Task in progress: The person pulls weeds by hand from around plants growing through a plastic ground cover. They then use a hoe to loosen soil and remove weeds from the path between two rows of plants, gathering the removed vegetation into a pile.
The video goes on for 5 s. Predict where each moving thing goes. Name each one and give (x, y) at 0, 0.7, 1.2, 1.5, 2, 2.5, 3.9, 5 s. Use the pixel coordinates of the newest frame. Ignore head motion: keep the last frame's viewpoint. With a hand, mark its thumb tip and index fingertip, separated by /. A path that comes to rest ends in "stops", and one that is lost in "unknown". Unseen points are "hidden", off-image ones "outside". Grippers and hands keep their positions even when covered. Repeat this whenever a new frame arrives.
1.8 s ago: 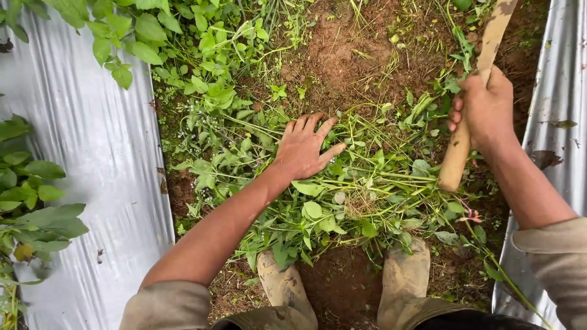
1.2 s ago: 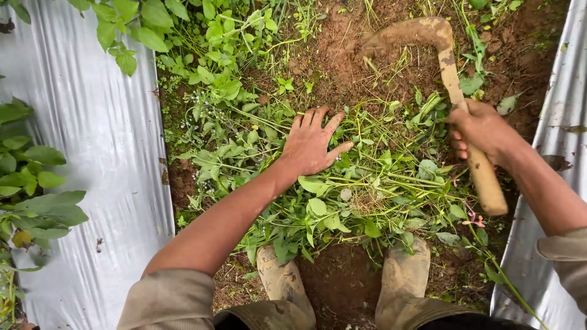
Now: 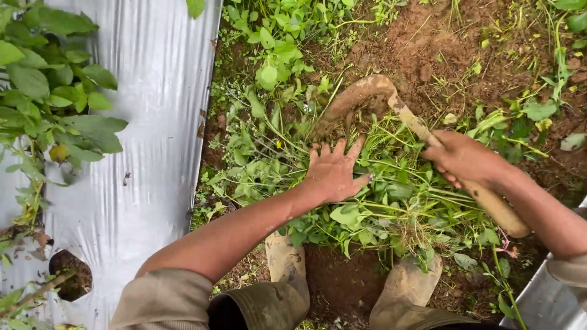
curved hand hoe with wooden handle: (425, 136) (440, 124) (464, 109) (509, 78) (505, 79) (456, 112) (476, 80) (436, 123)
left hand: (376, 174)/(363, 135) (368, 164)/(351, 122) (369, 121)/(345, 87) (392, 77)/(340, 53) (350, 87)/(358, 93) (359, 82)/(360, 100) (357, 77)/(327, 64) (334, 101)/(325, 115)
right hand: (426, 154)/(429, 159) (445, 149)/(445, 151) (461, 136)/(459, 136) (483, 101)/(489, 96) (478, 99)/(483, 97) (446, 135)/(450, 138) (458, 100)/(460, 96) (433, 141)/(426, 133)

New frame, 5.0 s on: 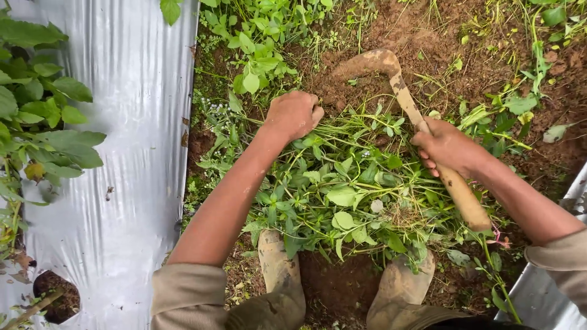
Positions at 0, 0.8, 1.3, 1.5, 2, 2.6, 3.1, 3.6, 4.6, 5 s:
curved hand hoe with wooden handle: (420, 124) (461, 187) (539, 141) (486, 191) outside outside outside outside outside outside
left hand: (318, 106)/(309, 121) (411, 92)/(394, 63) (427, 142)/(416, 124) (440, 136)/(438, 100) (522, 140)/(552, 113) (513, 77)/(503, 87) (471, 75)/(468, 55) (528, 94)/(528, 70) (479, 111)/(473, 102) (510, 163)/(523, 110)
right hand: (418, 142)/(411, 134) (454, 206)/(457, 212) (509, 154)/(509, 155) (472, 196)/(467, 200) outside (573, 151)/(570, 152) outside outside outside outside

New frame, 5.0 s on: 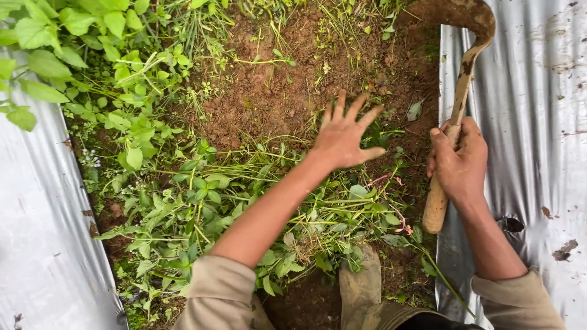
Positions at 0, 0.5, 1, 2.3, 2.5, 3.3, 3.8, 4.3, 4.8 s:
curved hand hoe with wooden handle: (460, 103) (452, 110) (366, 120) (374, 157) (388, 131) (360, 188) (360, 191) (356, 187) (345, 202)
pile of green weeds: (271, 213) (271, 213) (273, 214) (254, 170) (251, 174) (289, 162) (280, 162) (279, 159) (272, 163)
left hand: (387, 152)/(382, 104) (346, 157)/(346, 150) (303, 187)/(291, 158) (269, 239)/(277, 190) (234, 253)/(207, 214) (267, 159)/(204, 148) (310, 163)/(220, 130) (284, 192)/(252, 132) (240, 123)/(163, 94)
right hand: (435, 131)/(441, 137) (428, 139)/(435, 143) (365, 129)/(363, 143) (375, 178)/(380, 187) (373, 150)/(379, 161) (353, 195)/(354, 203) (353, 196)/(354, 204) (350, 185)/(346, 201) (334, 214)/(332, 211)

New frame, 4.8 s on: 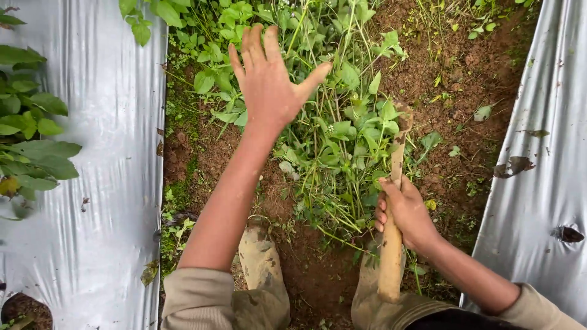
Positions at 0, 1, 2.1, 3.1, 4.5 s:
curved hand hoe with wooden handle: (396, 174) (396, 178) (392, 185) (375, 204) hidden
pile of green weeds: (335, 124) (349, 116) (352, 107) (288, 51) hidden
left hand: (334, 63)/(272, 26) (338, 127)/(293, 96) (373, 143)/(310, 116) (342, 158)/(236, 111) unknown
right hand: (384, 182)/(380, 182) (388, 183)/(384, 189) (404, 173)/(381, 191) (324, 200)/(344, 222) unknown

